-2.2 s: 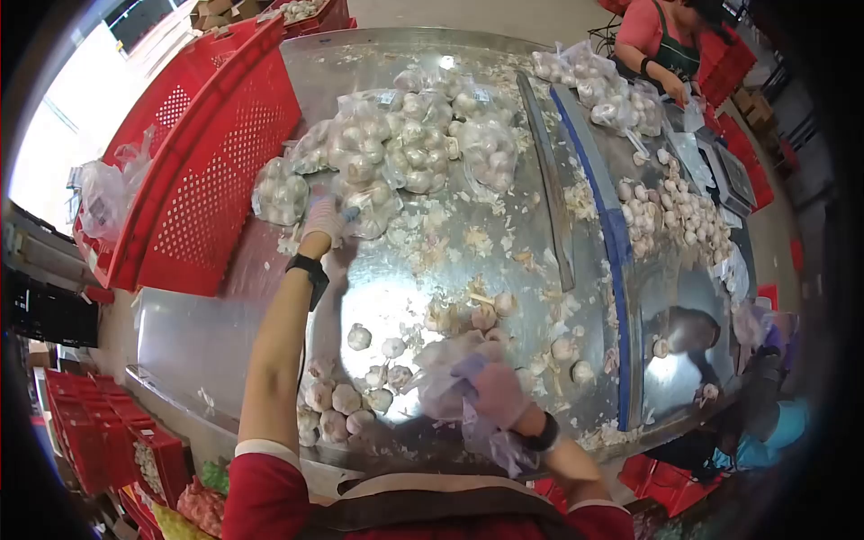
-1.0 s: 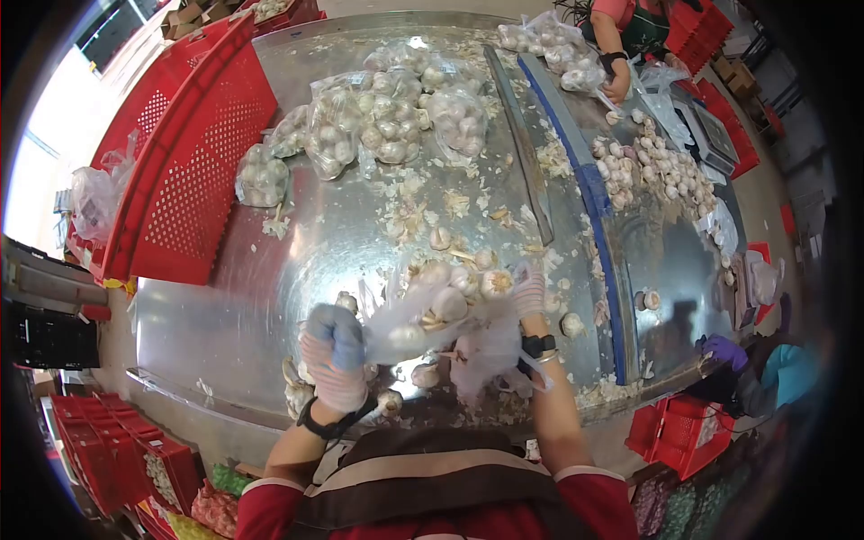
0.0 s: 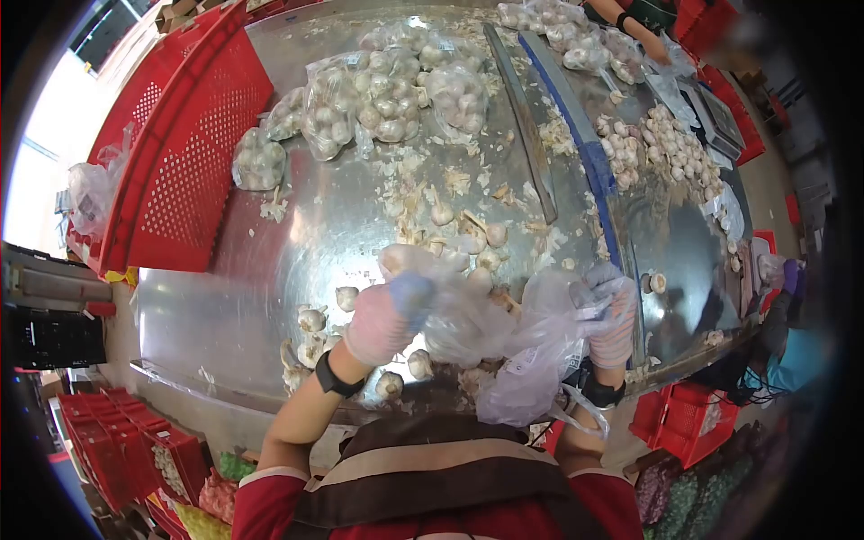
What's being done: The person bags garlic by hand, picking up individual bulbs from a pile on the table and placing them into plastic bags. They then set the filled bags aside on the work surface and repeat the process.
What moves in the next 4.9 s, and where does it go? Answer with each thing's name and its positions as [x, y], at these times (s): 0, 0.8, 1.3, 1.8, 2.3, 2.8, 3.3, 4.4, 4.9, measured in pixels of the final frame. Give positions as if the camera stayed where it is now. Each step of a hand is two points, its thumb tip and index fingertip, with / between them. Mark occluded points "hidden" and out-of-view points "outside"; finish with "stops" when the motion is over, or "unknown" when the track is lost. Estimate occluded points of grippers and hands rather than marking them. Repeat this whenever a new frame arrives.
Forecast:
clear plastic garlic bag: [540, 344] [437, 287] [468, 267] [216, 132] [106, 177] [98, 176] [98, 176] hidden hidden
clear plastic garlic bag: [452, 310] [180, 95] [116, 149] hidden hidden hidden hidden hidden hidden
clear bag of garlic bulbs: [258, 161] [258, 161] [258, 161] [258, 161] [258, 161] [258, 161] [266, 163] [380, 222] [380, 222]
clear plastic garlic bag: [389, 108] [389, 108] [389, 108] [389, 108] [389, 108] [389, 108] [389, 108] [476, 238] [482, 309]
handful of garlic bulbs: hidden hidden hidden hidden [415, 312] [455, 296] [644, 228] hidden hidden
left hand: [429, 308]/[433, 285] [122, 132]/[113, 111] [116, 157]/[119, 156] [160, 150]/[168, 114] [92, 166]/[83, 156] [209, 113]/[208, 93] [274, 140]/[255, 130] [445, 248]/[430, 221] [469, 301]/[464, 298]
right hand: [568, 295]/[584, 294] [472, 213]/[476, 184] [462, 262]/[464, 249] [382, 259]/[375, 225] [416, 326]/[405, 295] [450, 302]/[434, 276] [650, 218]/[641, 217] [489, 227]/[488, 213] [495, 308]/[504, 282]

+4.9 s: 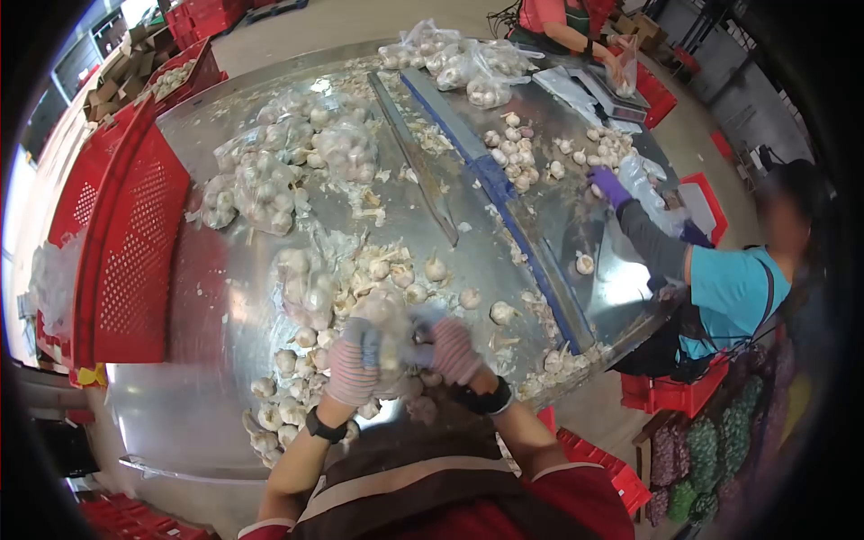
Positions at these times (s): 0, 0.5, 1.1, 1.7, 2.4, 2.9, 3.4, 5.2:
clear plastic garlic bag: [398, 340] [395, 354] [409, 326] [387, 283] [353, 228] [62, 231] hidden hidden
handful of garlic bulbs: hidden hidden hidden hidden hidden hidden [418, 273] [468, 294]
left hand: [377, 335]/[373, 334] [334, 384]/[331, 382] [405, 300]/[411, 271] [382, 329]/[387, 303] [325, 234]/[327, 224] [28, 218]/[24, 208] [49, 245]/[39, 237] [417, 287]/[425, 279]
right hand: [404, 337]/[409, 311] [423, 306]/[432, 301] [417, 316]/[435, 324] [455, 329]/[460, 319] [473, 320]/[475, 307] [442, 305]/[437, 287] [412, 282]/[405, 256] [464, 300]/[452, 287]

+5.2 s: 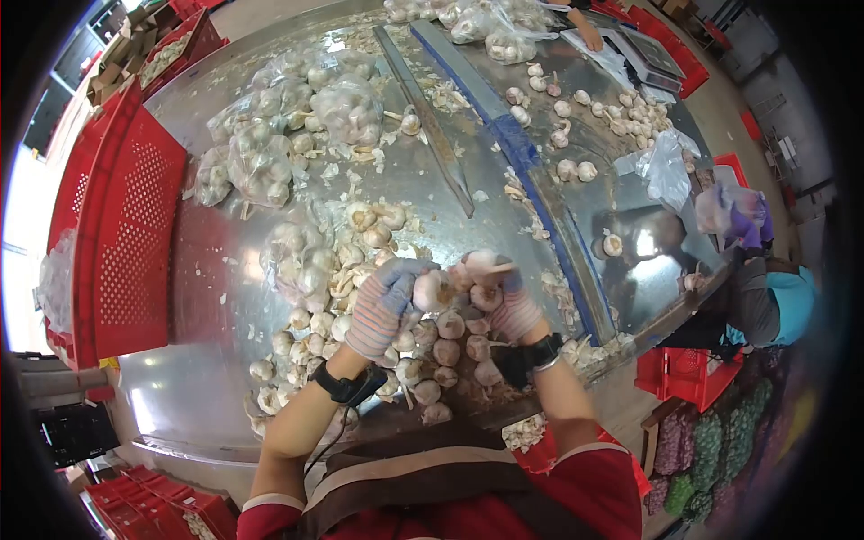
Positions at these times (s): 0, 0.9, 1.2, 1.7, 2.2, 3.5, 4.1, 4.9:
handful of garlic bulbs: hidden [460, 323] [436, 320] [433, 311] [444, 316] hidden hidden hidden
handful of garlic bulbs: hidden hidden hidden hidden hidden [329, 294] [391, 278] hidden
left hand: [415, 279]/[426, 268] [400, 325]/[398, 303] [418, 340]/[411, 334] [416, 341]/[407, 312] [423, 334]/[405, 296] [349, 319]/[329, 272] [382, 317]/[358, 269] [360, 275]/[365, 257]
right hand: [474, 288]/[462, 269] [479, 335]/[471, 299] [452, 338]/[439, 300] [449, 322]/[445, 292] [431, 329]/[422, 314] [360, 248]/[345, 220] [440, 253]/[410, 260] [409, 314]/[384, 280]

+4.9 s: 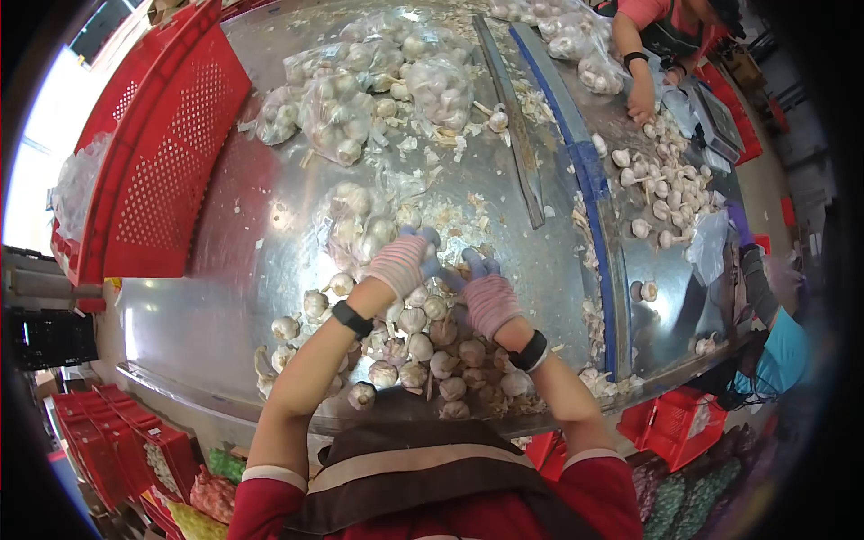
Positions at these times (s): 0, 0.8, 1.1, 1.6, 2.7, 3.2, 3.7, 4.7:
handful of garlic bulbs: [466, 270] [500, 300] [533, 273] hidden hidden hidden hidden hidden
handful of garlic bulbs: hidden hidden hidden hidden [385, 321] [497, 288] hidden hidden
left hand: [424, 258]/[434, 241] [452, 294]/[442, 258] [484, 324]/[487, 282] [419, 266]/[413, 257] [364, 300]/[394, 292] [473, 365]/[471, 324] [356, 332]/[358, 317] [311, 323]/[313, 299]
right hand: [459, 308]/[443, 268] [535, 281]/[484, 274] [573, 266]/[535, 249] [465, 216]/[466, 197] [415, 334]/[417, 310] [520, 290]/[481, 281] [592, 219]/[577, 206] [360, 346]/[352, 324]

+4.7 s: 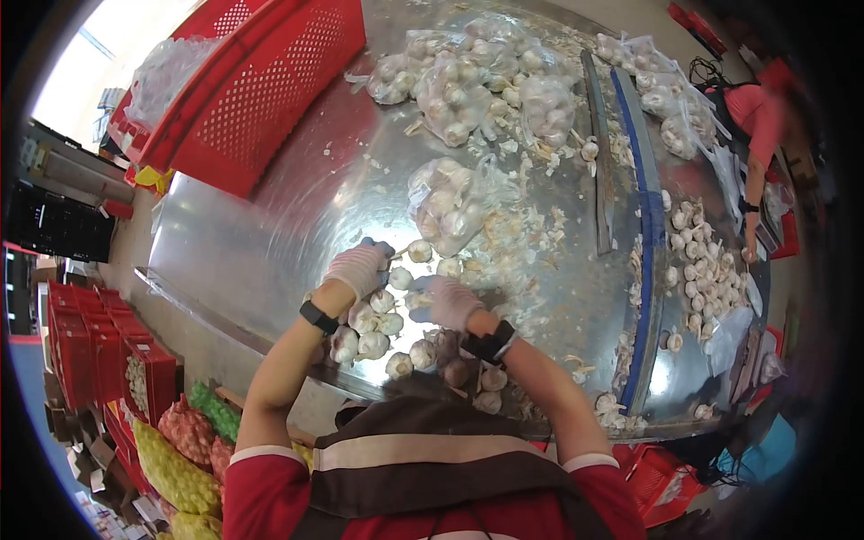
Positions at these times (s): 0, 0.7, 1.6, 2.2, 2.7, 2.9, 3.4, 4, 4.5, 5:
handful of garlic bulbs: [419, 297] [595, 283] hidden hidden hidden hidden hidden hidden hidden hidden
handful of garlic bulbs: hidden hidden [419, 252] [463, 303] [656, 279] hidden hidden hidden hidden hidden
handful of garlic bulbs: hidden hidden hidden hidden hidden hidden [490, 345] [547, 340] [676, 290] hidden
left hand: [379, 280]/[386, 258] [439, 278]/[436, 246] [386, 304]/[385, 296] [446, 324]/[442, 289] [476, 344]/[486, 325] [465, 349]/[484, 335] [457, 326]/[461, 324] [497, 332]/[499, 301] [516, 376]/[529, 362] [510, 366]/[522, 348]
right hand: [423, 314]/[419, 292] [628, 280]/[609, 265] [430, 274]/[428, 266] [486, 281]/[457, 282] [685, 292]/[665, 267] [680, 275]/[665, 253] [489, 362]/[494, 336] [573, 318]/[530, 311] [703, 311]/[678, 275] [530, 393]/[526, 370]

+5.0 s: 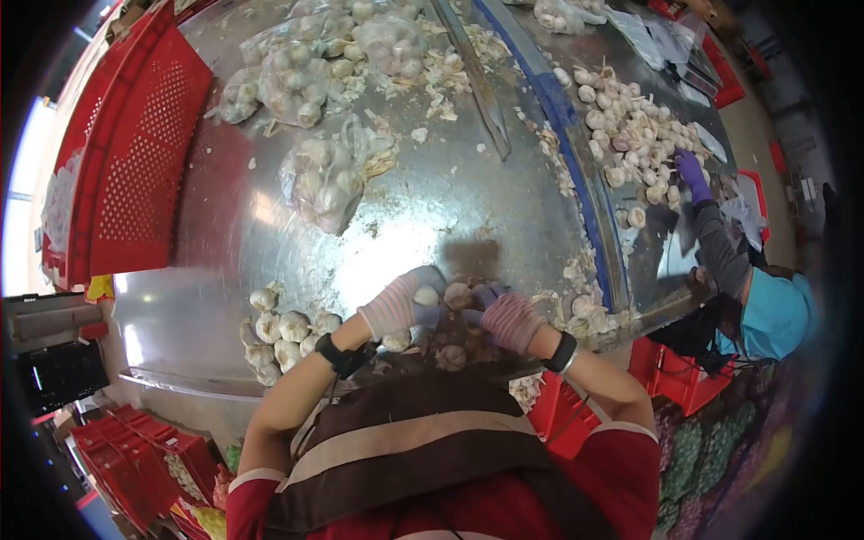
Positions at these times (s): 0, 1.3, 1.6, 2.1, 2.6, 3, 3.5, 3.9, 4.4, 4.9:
handful of garlic bulbs: hidden hidden [424, 305] [346, 307] [424, 309] [452, 256] hidden hidden hidden hidden
handful of garlic bulbs: hidden hidden hidden hidden hidden hidden hidden [293, 311] [548, 207] hidden
left hand: [439, 314]/[446, 290] [446, 364]/[457, 352] [415, 309]/[431, 285] [331, 285]/[366, 288] [372, 330]/[373, 302] [416, 332]/[402, 291] [328, 329]/[328, 316] [278, 309]/[311, 299] [356, 257]/[346, 224] [302, 190]/[290, 183]
right hand: [485, 332]/[469, 309] [544, 230]/[537, 217] [494, 358]/[492, 333] [404, 355]/[398, 336] [426, 273]/[397, 294] [481, 244]/[442, 230] [405, 246]/[404, 225] [345, 361]/[337, 353] [567, 197]/[540, 190] [574, 313]/[584, 302]

